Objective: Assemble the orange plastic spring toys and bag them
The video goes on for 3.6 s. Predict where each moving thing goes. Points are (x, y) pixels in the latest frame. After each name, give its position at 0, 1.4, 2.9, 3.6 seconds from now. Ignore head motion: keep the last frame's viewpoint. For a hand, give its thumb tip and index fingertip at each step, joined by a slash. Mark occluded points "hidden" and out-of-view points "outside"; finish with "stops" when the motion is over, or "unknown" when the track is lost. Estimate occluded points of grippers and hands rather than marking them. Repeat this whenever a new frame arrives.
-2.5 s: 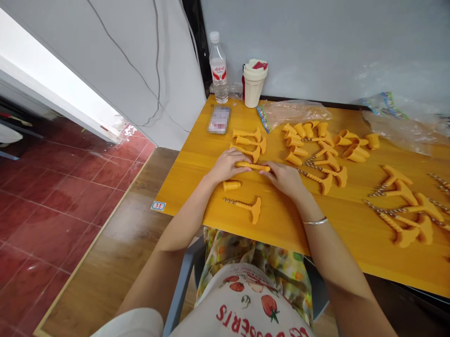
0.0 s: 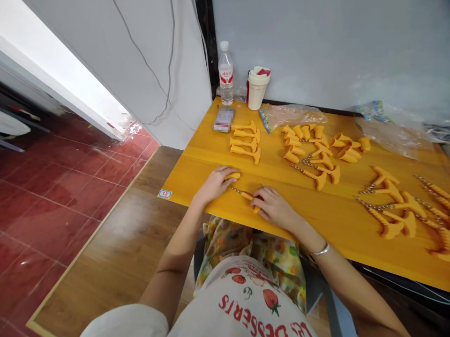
orange T-handle with spring: (252, 198) (264, 201) (271, 200) (275, 196)
orange plastic cap: (233, 176) (242, 198) (252, 196) (261, 192)
left hand: (237, 179)/(240, 174) (255, 204)/(254, 199) (266, 202)/(265, 197) (263, 195)/(266, 189)
right hand: (258, 207)/(252, 208) (272, 193)/(263, 215) (290, 202)/(275, 196) (286, 202)/(278, 207)

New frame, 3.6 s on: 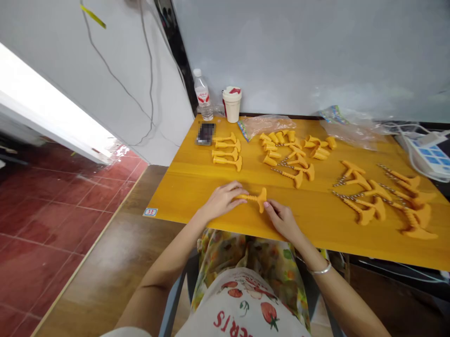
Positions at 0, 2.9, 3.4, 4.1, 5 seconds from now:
orange T-handle with spring: (256, 198) (234, 160) stops
orange plastic cap: (241, 197) hidden (221, 152) stops
orange T-handle with spring: (293, 177) (293, 177) (293, 177) (272, 170) (277, 173)
orange plastic cap: (270, 161) (270, 161) (272, 162) (249, 171) (259, 174)
left hand: (244, 199)/(247, 193) (229, 164)/(231, 138) (270, 169)/(278, 160) (250, 176)/(251, 170) (267, 175)/(267, 174)

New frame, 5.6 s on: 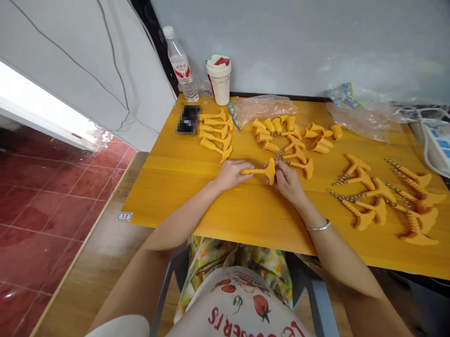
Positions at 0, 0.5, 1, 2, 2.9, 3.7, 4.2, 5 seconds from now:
orange T-handle with spring: (264, 171) (263, 175) (259, 170) (269, 208) (267, 218) stops
orange plastic cap: (246, 171) (245, 174) (244, 170) (256, 203) (245, 209) stops
orange T-handle with spring: (303, 167) (303, 167) (303, 167) (298, 165) (282, 163) (275, 178) (272, 169) (268, 164)
orange plastic cap: (271, 147) (271, 147) (271, 147) (271, 147) (255, 162) (253, 166) stops
left hand: (253, 172)/(253, 170) (251, 175)/(252, 173) (253, 173)/(254, 170) (259, 214)/(258, 202) (254, 165)/(256, 159) (262, 175)/(268, 173) (256, 171)/(259, 168) (257, 170)/(255, 163)
right hand: (274, 168)/(263, 167) (259, 176)/(262, 175) (274, 164)/(268, 164) (300, 164)/(301, 161) (285, 164)/(280, 161) (274, 166)/(269, 161) (273, 173)/(270, 165) (285, 165)/(280, 153)

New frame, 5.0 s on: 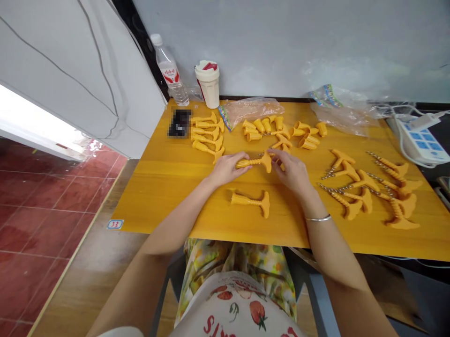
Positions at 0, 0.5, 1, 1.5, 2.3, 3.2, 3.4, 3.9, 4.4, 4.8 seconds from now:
orange T-handle with spring: (259, 162) (259, 187) (261, 196) stops
orange plastic cap: (243, 164) (245, 186) (243, 191) (240, 195) stops
orange T-handle with spring: (283, 152) (283, 152) (281, 159) (294, 148) (267, 158) (261, 167) stops
orange plastic cap: (255, 137) (255, 137) (255, 137) (250, 147) (243, 163) (241, 164) (239, 163) (244, 167) stops
left hand: (249, 168)/(247, 161) (251, 193)/(251, 187) (249, 221)/(264, 194) (256, 146)/(256, 140) (245, 167)/(247, 161) (251, 169)/(251, 166) (248, 168)/(249, 165) (253, 171)/(255, 167) (250, 168)/(252, 165) (249, 167)/(250, 163)
right hand: (276, 161)/(270, 150) (282, 159)/(280, 149) (280, 160)/(277, 157) (290, 153)/(287, 149) (275, 161)/(265, 156) (273, 170)/(260, 162) (266, 173)/(256, 164) (271, 158)/(259, 157) (270, 158)/(275, 177) (267, 162)/(265, 156)

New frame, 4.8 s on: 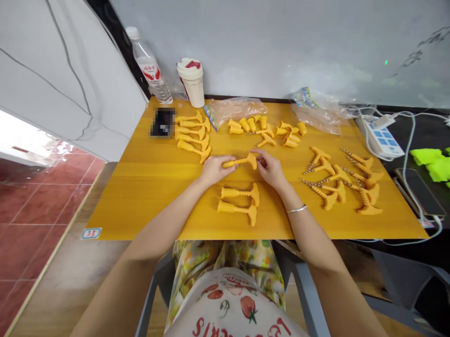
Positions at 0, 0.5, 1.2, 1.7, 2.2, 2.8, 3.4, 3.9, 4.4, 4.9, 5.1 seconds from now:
orange T-handle with spring: (245, 161) (243, 161) (243, 161) (243, 161) (245, 171) (246, 177) stops
orange plastic cap: (229, 165) (228, 164) (228, 165) (229, 165) (233, 171) (231, 174) stops
orange T-handle with spring: (266, 140) (266, 140) (266, 140) (266, 140) (266, 140) (266, 140) (266, 140) (265, 143) (252, 149) (247, 156) (247, 155)
orange plastic cap: (236, 130) (236, 130) (236, 130) (236, 130) (236, 130) (236, 130) (232, 143) (230, 154) (232, 154) (227, 158) (226, 156)
left hand: (236, 165)/(236, 161) (236, 165)/(236, 161) (235, 166)/(237, 163) (238, 166)/(239, 162) (240, 174)/(238, 171) (244, 174)/(240, 175) (238, 136)/(239, 129) (229, 158)/(231, 151) (231, 158)/(235, 151) (236, 161)/(237, 157) (235, 159)/(236, 157)
right hand: (253, 159)/(251, 154) (256, 157)/(254, 156) (253, 161)/(248, 152) (249, 162)/(252, 168) (263, 152)/(260, 160) (261, 154)/(259, 159) (266, 152)/(262, 145) (264, 149)/(256, 144) (254, 153)/(245, 151) stops

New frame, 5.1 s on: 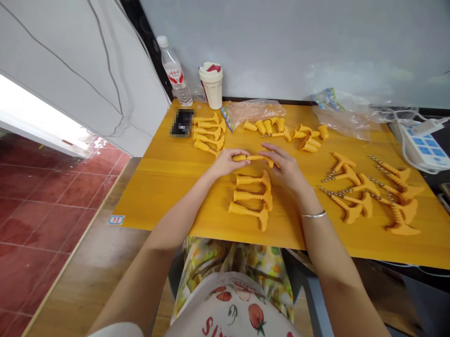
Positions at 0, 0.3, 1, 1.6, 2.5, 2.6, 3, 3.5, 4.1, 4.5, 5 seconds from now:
orange T-handle with spring: (255, 213) (255, 213) (255, 213) (255, 213) (257, 214) (256, 209) (255, 201) stops
orange T-handle with spring: (260, 197) (260, 197) (260, 197) (260, 197) (262, 195) (262, 193) (259, 188) stops
orange plastic cap: (240, 158) (245, 162) (247, 162) (244, 160) (248, 164) (248, 164) (248, 164) (248, 164) hidden hidden hidden
orange T-handle with spring: (283, 135) (283, 135) (283, 135) (283, 135) (283, 135) (283, 135) (283, 135) (287, 134) (275, 149) (265, 156) (265, 163)
orange plastic cap: (250, 126) (250, 126) (250, 126) (250, 126) (250, 126) (250, 126) (250, 126) (251, 126) (248, 151) (249, 157) (244, 164)
left hand: (249, 162)/(250, 159) (250, 163)/(251, 159) (252, 162)/(253, 157) (253, 164)/(251, 155) (262, 225)/(265, 190) (260, 215)/(263, 184) (260, 197)/(264, 170) (249, 135)/(255, 132) (247, 156)/(250, 148) (247, 162)/(252, 154) (255, 168)/(256, 162)
right hand: (269, 159)/(258, 153) (264, 154)/(261, 143) (272, 148)/(267, 169) (261, 163)/(265, 168) (257, 163)/(253, 156) (257, 161)/(253, 155) (264, 155)/(258, 148) (277, 147)/(274, 133) (278, 153)/(272, 147) (269, 159)/(260, 153) (270, 165)/(265, 151)

